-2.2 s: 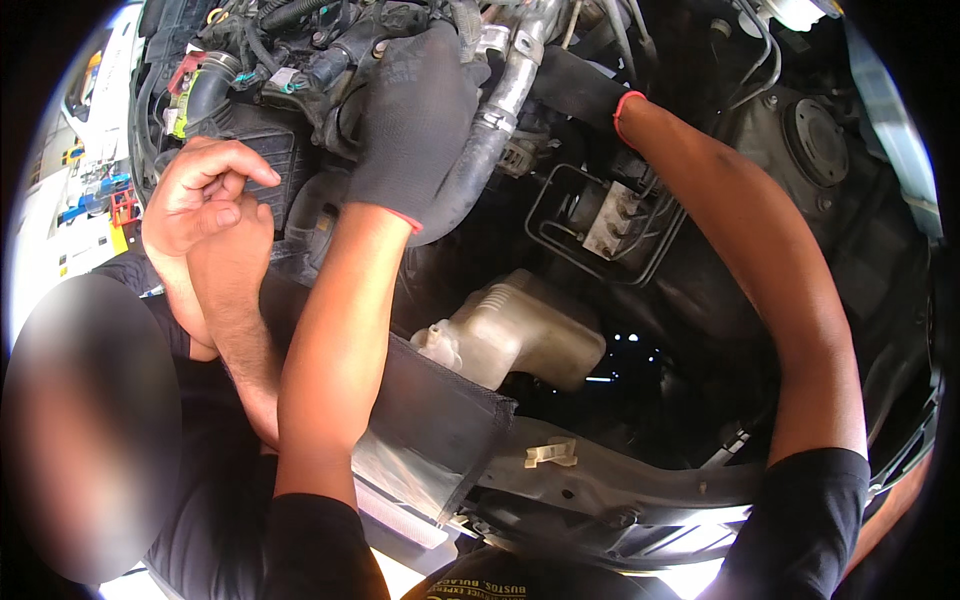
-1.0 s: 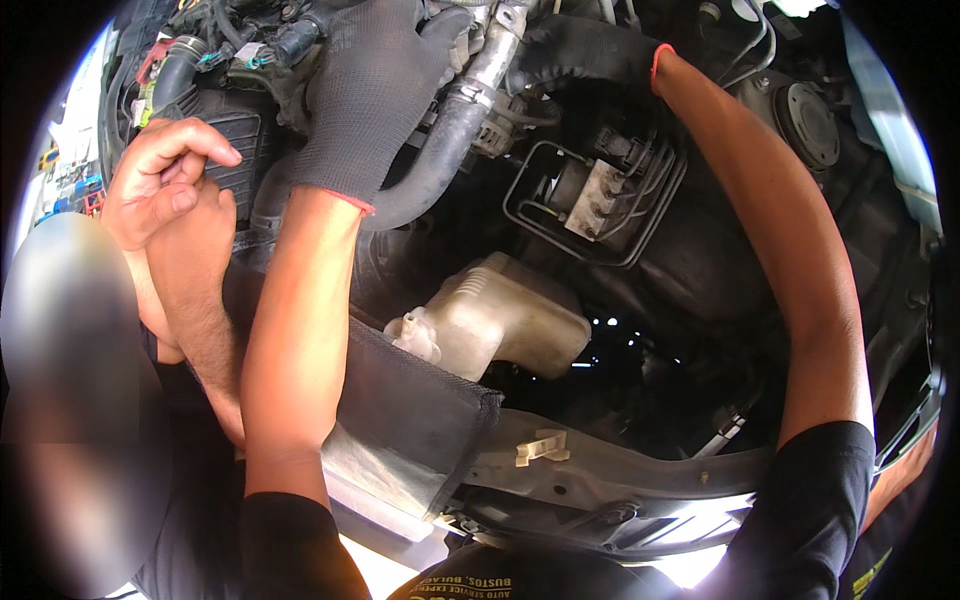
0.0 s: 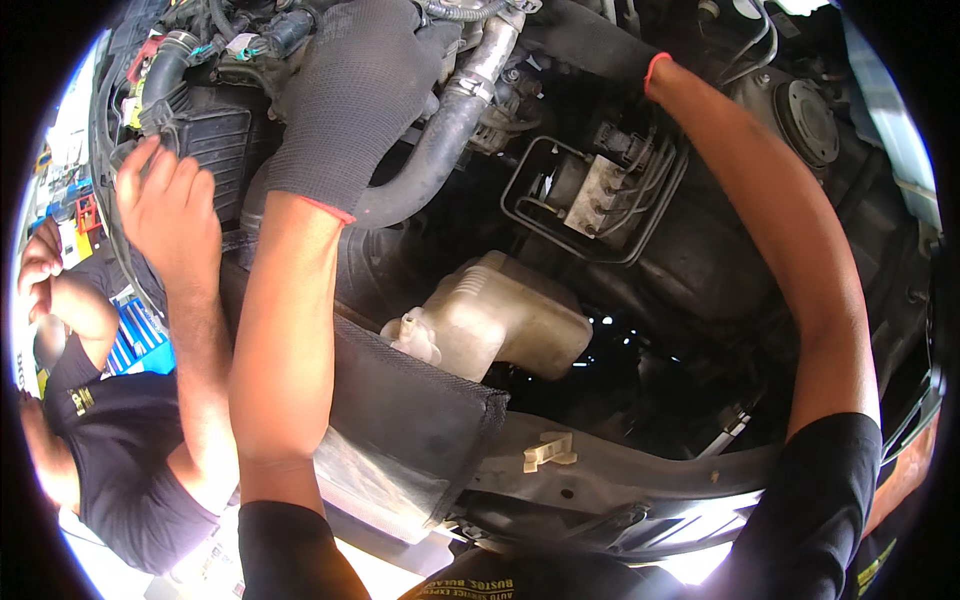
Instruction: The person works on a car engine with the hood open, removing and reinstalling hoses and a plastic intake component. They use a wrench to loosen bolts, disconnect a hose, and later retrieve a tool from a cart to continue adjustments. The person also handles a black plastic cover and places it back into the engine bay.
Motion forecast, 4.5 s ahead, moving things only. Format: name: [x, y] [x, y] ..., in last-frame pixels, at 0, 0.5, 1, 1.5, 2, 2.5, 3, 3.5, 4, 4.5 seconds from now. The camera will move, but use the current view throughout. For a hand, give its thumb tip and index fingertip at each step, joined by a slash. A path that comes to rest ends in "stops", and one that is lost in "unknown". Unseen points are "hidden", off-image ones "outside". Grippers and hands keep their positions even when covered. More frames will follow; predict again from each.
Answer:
small metal wrench: hidden hidden hidden [583, 25] [583, 14] outside hidden hidden hidden hidden
left hand: [458, 21]/[406, 28] [464, 37]/[410, 54] [523, 22]/outside [526, 13]/[521, 16] [530, 13]/[520, 9] outside outside outside outside outside
right hand: [519, 37]/[513, 40] [556, 66]/[537, 55] [543, 76]/[516, 56] [542, 68]/[521, 32] [541, 55]/[521, 12] [530, 2]/outside outside/[554, 0] outside [528, 10]/[538, 1] [531, 25]/outside

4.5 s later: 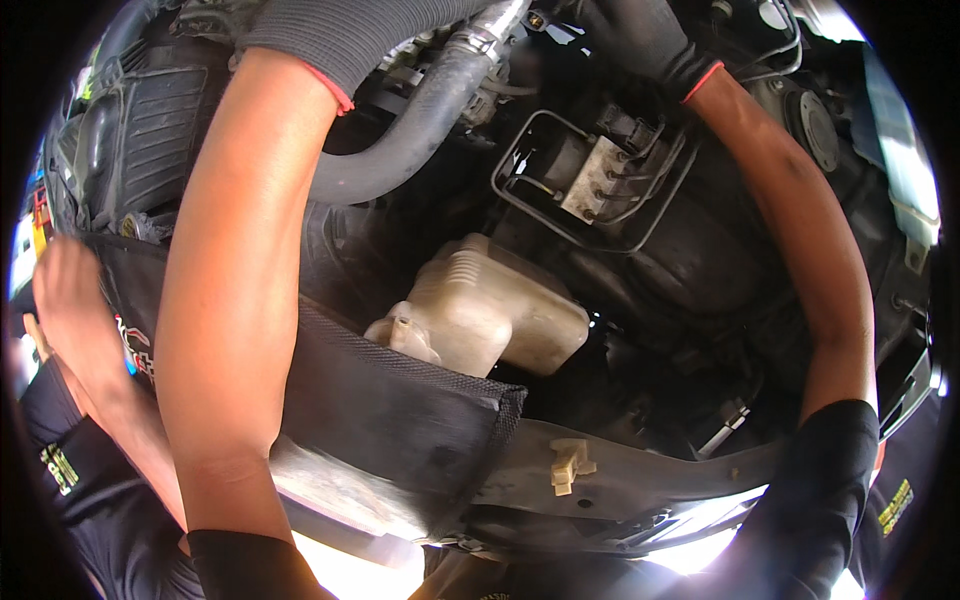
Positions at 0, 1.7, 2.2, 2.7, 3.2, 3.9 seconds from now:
right hand: outside [570, 4]/outside outside/[535, 5] outside outside outside

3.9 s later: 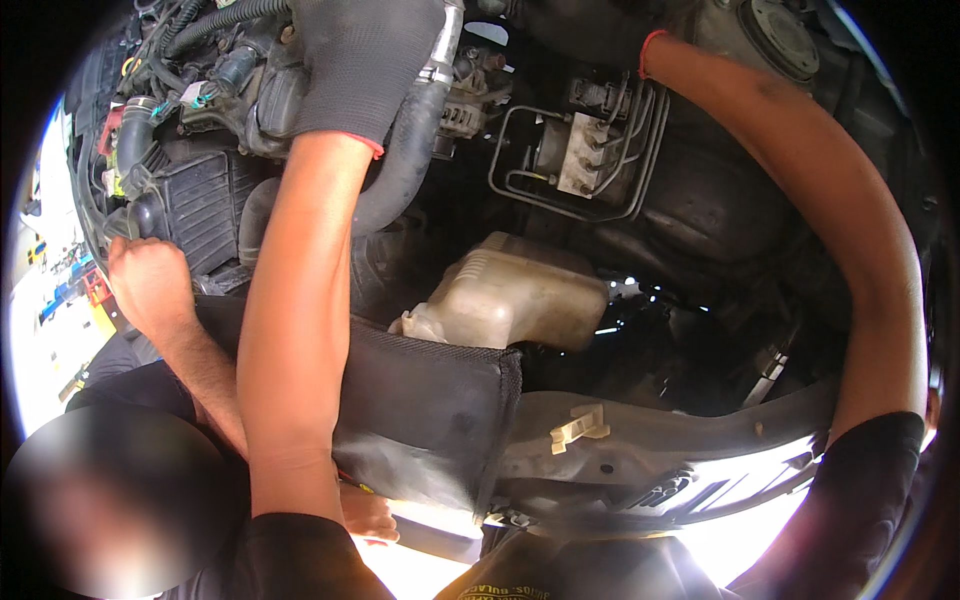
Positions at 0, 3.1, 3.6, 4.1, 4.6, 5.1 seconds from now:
right hand: outside [555, 53]/[534, 42] [537, 42]/[533, 40] [506, 39]/[506, 33] [488, 54]/[493, 44] [469, 63]/[457, 48]

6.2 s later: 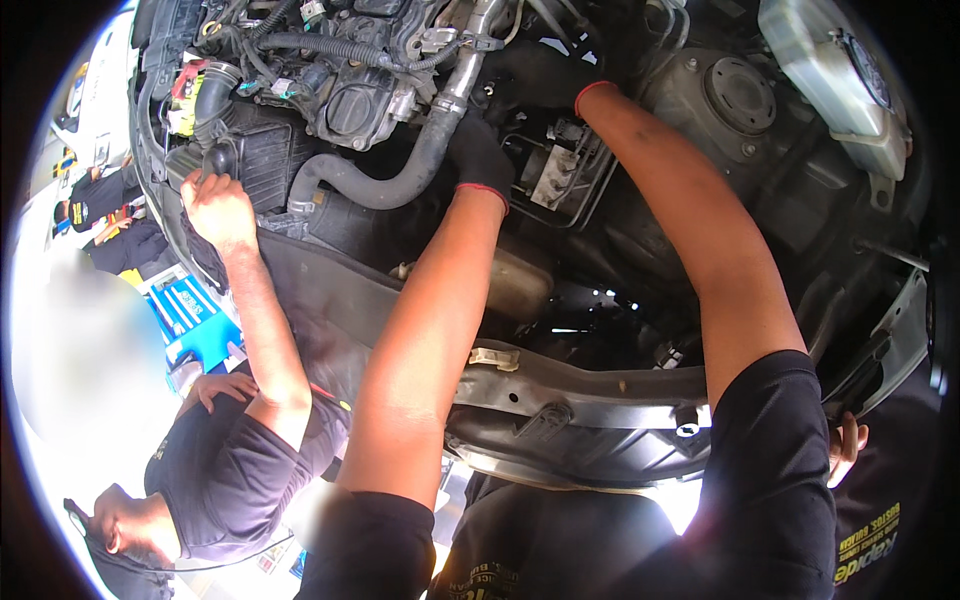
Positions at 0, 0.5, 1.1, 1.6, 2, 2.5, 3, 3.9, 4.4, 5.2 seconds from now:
left hand: [489, 133]/[481, 108] [481, 132]/[471, 111] [493, 150]/[474, 117] [493, 126]/[480, 110] [475, 105]/[492, 92] [479, 132]/[471, 115] [468, 112]/[473, 99] [483, 113]/[483, 99] [502, 112]/[491, 98] [499, 117]/[491, 92]
right hand: [500, 90]/[485, 76] [485, 91]/[466, 77] [489, 97]/[476, 79] [498, 92]/[473, 79] [498, 94]/[477, 79] [485, 94]/[471, 83] [486, 90]/[474, 78] [491, 86]/[484, 77] [495, 74]/[489, 62] [501, 73]/[493, 55]

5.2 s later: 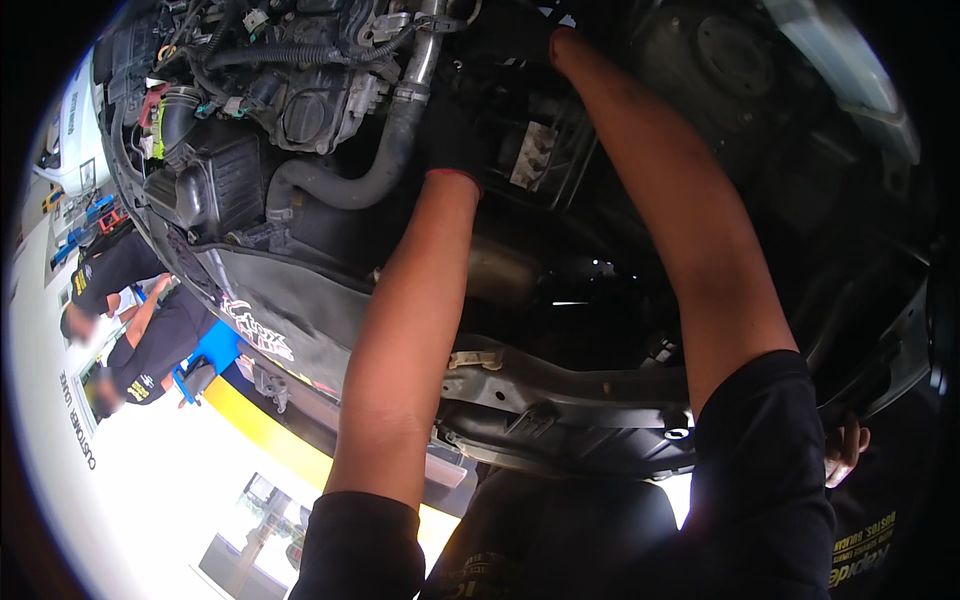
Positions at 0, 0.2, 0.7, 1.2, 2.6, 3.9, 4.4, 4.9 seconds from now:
left hand: [480, 93]/[469, 67] [476, 86]/[462, 63] [455, 66]/[460, 54] [449, 79]/[460, 61] [445, 69]/[454, 69] [448, 73]/[456, 73] stops
right hand: [477, 48]/[469, 30] [479, 45]/[471, 26] [468, 42]/[460, 21] [466, 59]/[470, 50] [485, 63]/[489, 56] [484, 71]/[480, 61] [478, 72]/[470, 59] [486, 60]/[478, 55]

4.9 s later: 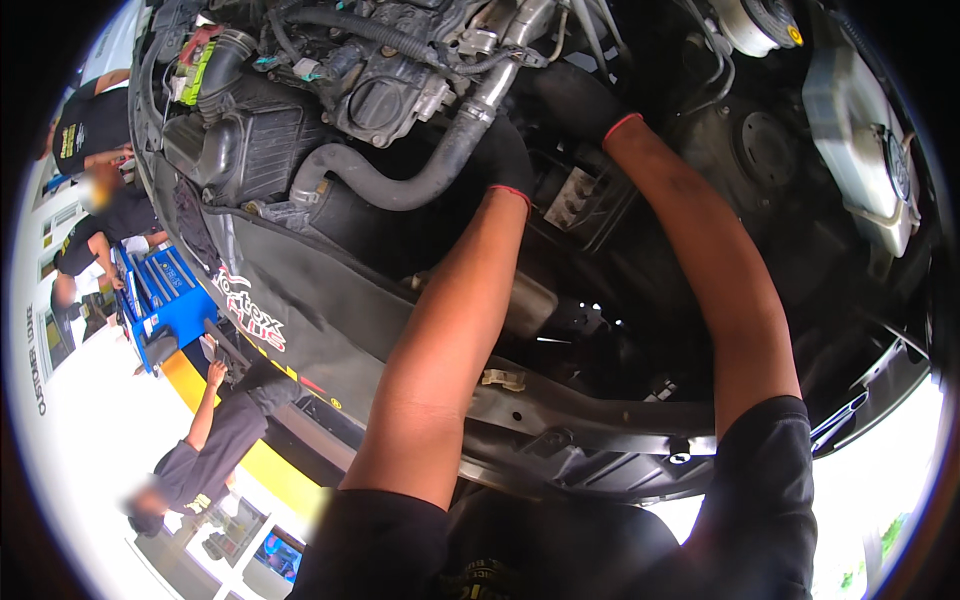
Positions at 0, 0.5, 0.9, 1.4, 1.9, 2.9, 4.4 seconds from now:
right hand: [539, 98]/[532, 91] [529, 97]/[525, 89] [535, 99]/[530, 93] [532, 112]/[533, 96] [527, 101]/[528, 87] [526, 107]/[519, 86] [556, 103]/[561, 98]

